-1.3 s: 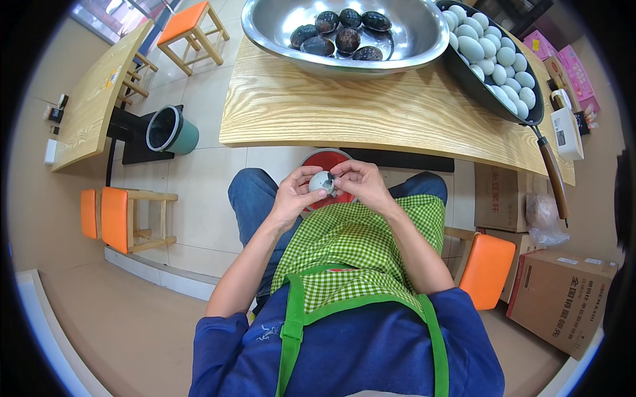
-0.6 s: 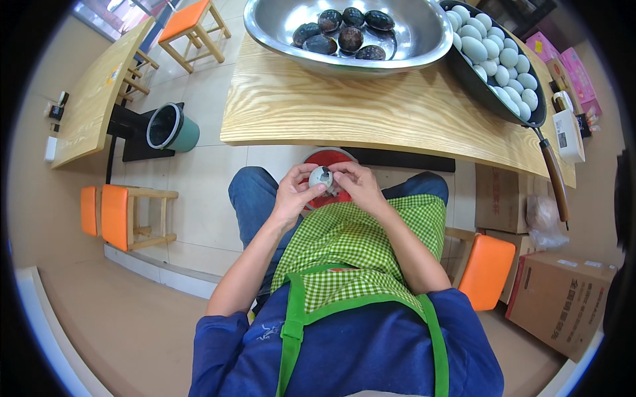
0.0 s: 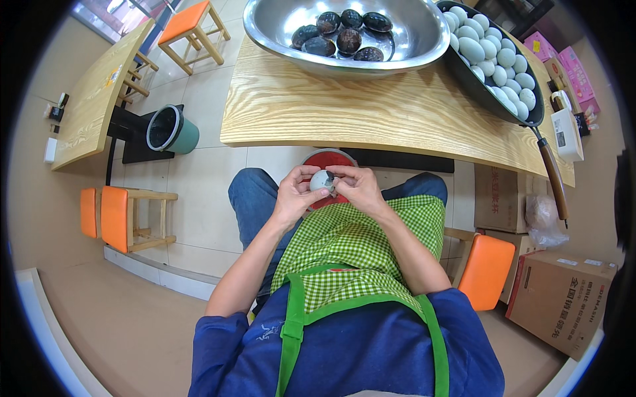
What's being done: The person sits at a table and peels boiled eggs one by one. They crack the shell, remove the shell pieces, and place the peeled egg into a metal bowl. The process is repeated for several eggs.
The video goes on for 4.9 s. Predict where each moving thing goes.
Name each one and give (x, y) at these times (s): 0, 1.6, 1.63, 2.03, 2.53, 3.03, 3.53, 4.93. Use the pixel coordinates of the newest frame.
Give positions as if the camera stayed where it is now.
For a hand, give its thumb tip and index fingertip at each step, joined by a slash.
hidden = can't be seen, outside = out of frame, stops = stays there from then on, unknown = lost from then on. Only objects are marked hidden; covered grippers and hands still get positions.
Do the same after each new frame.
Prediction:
left hand: (328, 191)/(319, 170) (327, 188)/(315, 171) (326, 187)/(314, 170) (320, 180)/(311, 166) (321, 181)/(311, 166) (323, 185)/(312, 167) (324, 184)/(314, 167) (330, 188)/(322, 165)
right hand: (336, 182)/(328, 169) (336, 180)/(338, 179) (337, 180)/(339, 179) (337, 173)/(340, 173) (335, 172)/(337, 168) (330, 177)/(334, 175) (333, 177)/(333, 173) (340, 178)/(332, 168)

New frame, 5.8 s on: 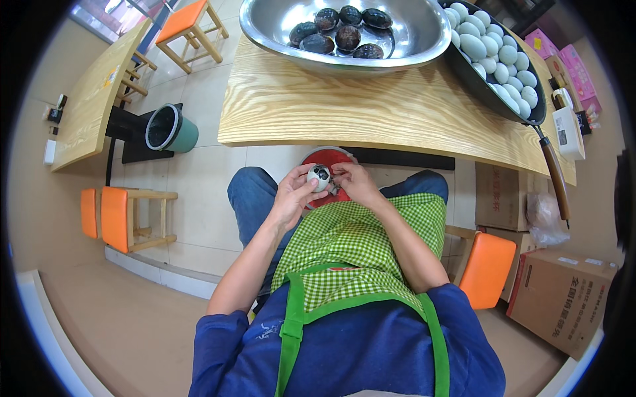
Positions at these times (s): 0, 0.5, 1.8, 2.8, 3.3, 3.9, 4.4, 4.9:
left hand: (316, 177)/(317, 166) (316, 179)/(318, 167) (313, 180)/(317, 169) (330, 191)/(317, 172) (331, 191)/(318, 172) (326, 189)/(318, 168) (329, 191)/(323, 170) (323, 186)/(321, 170)

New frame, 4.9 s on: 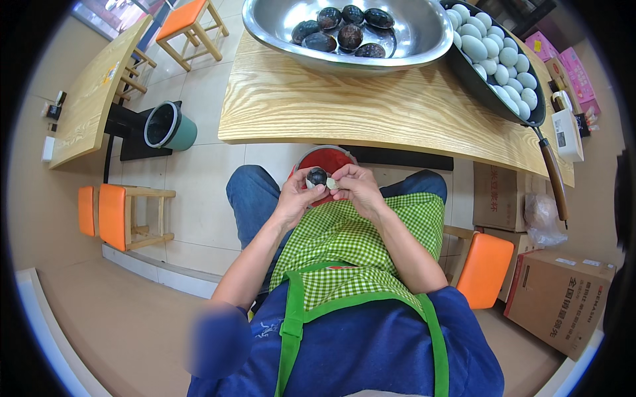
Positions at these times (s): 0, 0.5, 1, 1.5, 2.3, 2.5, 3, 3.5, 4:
left hand: (322, 185)/(320, 169) (322, 184)/(316, 168) (322, 185)/(317, 171) (319, 182)/(319, 170) (326, 186)/(321, 169) (322, 184)/(321, 170) (309, 178)/(319, 171) (323, 186)/(317, 172) (325, 185)/(320, 169)
right hand: (337, 179)/(336, 176) (328, 181)/(332, 177) (332, 182)/(327, 170) (329, 183)/(325, 166) (333, 183)/(331, 169) (335, 182)/(332, 170) (329, 182)/(327, 168) (327, 185)/(329, 173) (334, 180)/(337, 173)

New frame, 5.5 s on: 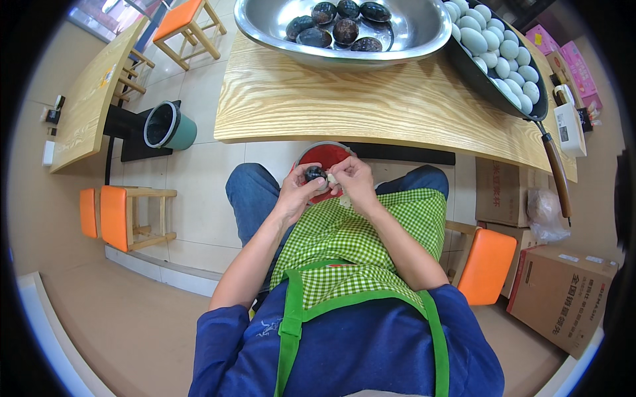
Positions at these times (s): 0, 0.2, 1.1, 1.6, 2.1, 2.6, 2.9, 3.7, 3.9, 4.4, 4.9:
preserved egg (pale shell, dark inside): (316, 178) (311, 176) (313, 175) (315, 176) (317, 177) (306, 172) (298, 181) (315, 27) (297, 26) stops
pale blue-green egg: (473, 40) (473, 40) (473, 40) (473, 40) (473, 40) (473, 40) (473, 40) (473, 40) (473, 40) (465, 35) (460, 98)
left hand: (321, 178)/(319, 165) (314, 174)/(315, 163) (318, 180)/(309, 162) (323, 177)/(316, 161) (321, 174)/(318, 161) (294, 163)/(309, 162) (290, 172)/(302, 163) (339, 33)/(338, 10) (351, 25)/(344, 4) (355, 158)/(355, 140) (350, 173)/(349, 158)
right hand: (333, 169)/(335, 169) (342, 162)/(342, 165) (329, 178)/(326, 167) (326, 183)/(322, 165) (333, 183)/(326, 166) (340, 173)/(336, 162) (339, 179)/(346, 174) (481, 139)/(487, 127) (538, 89)/(538, 86) (459, 47)/(461, 26) (475, 79)/(434, 81)

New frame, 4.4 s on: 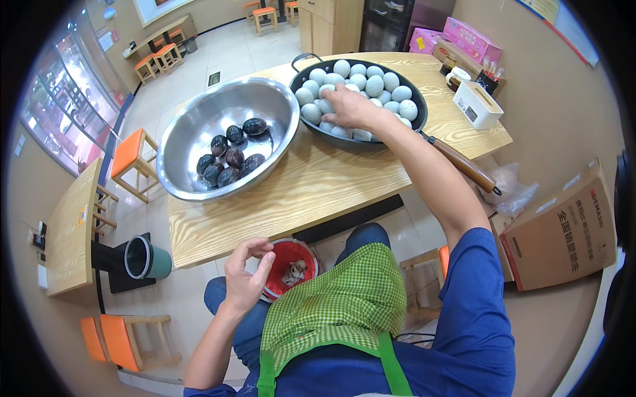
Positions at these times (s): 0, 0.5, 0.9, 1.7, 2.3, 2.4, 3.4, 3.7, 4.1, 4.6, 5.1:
pale blue-green egg: (328, 105) (307, 181) (261, 213) (257, 218) (266, 221) (265, 223) (275, 272) (280, 272) (275, 273) stops
left hand: (271, 254)/(265, 241) (272, 266)/(270, 255) (275, 276)/(273, 266) (272, 274)/(272, 265) (270, 269)/(270, 261) (269, 268)/(270, 260) (284, 280)/(275, 259) (288, 279)/(279, 261) (284, 278)/(276, 262) stops
right hand: (329, 117)/(325, 97) (317, 156)/(292, 175) (268, 229)/(260, 197) (262, 233)/(257, 200) (271, 233)/(272, 208) (271, 233)/(272, 208) (288, 280)/(277, 261) (290, 278)/(282, 259) (288, 278)/(278, 260) stops

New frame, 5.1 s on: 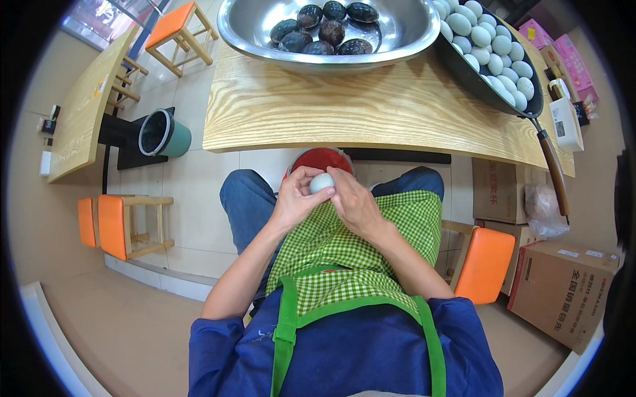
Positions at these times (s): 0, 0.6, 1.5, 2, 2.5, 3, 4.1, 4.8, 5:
pale blue-green egg: (322, 184) (314, 171) (318, 185) (315, 182) (314, 185) (311, 188) (309, 182) (316, 184) (317, 184)
left hand: (331, 189)/(324, 174) (316, 173)/(309, 162) (323, 194)/(323, 171) (321, 189)/(318, 167) (319, 190)/(316, 173) (318, 193)/(316, 175) (314, 193)/(309, 167) (321, 193)/(316, 169) (322, 192)/(317, 168)
right hand: (337, 191)/(334, 168) (338, 171)/(332, 162) (337, 191)/(328, 173) (337, 178)/(332, 170) (333, 189)/(335, 184) (330, 195)/(332, 187) (326, 177)/(323, 167) (335, 184)/(325, 170) (335, 184)/(325, 169)

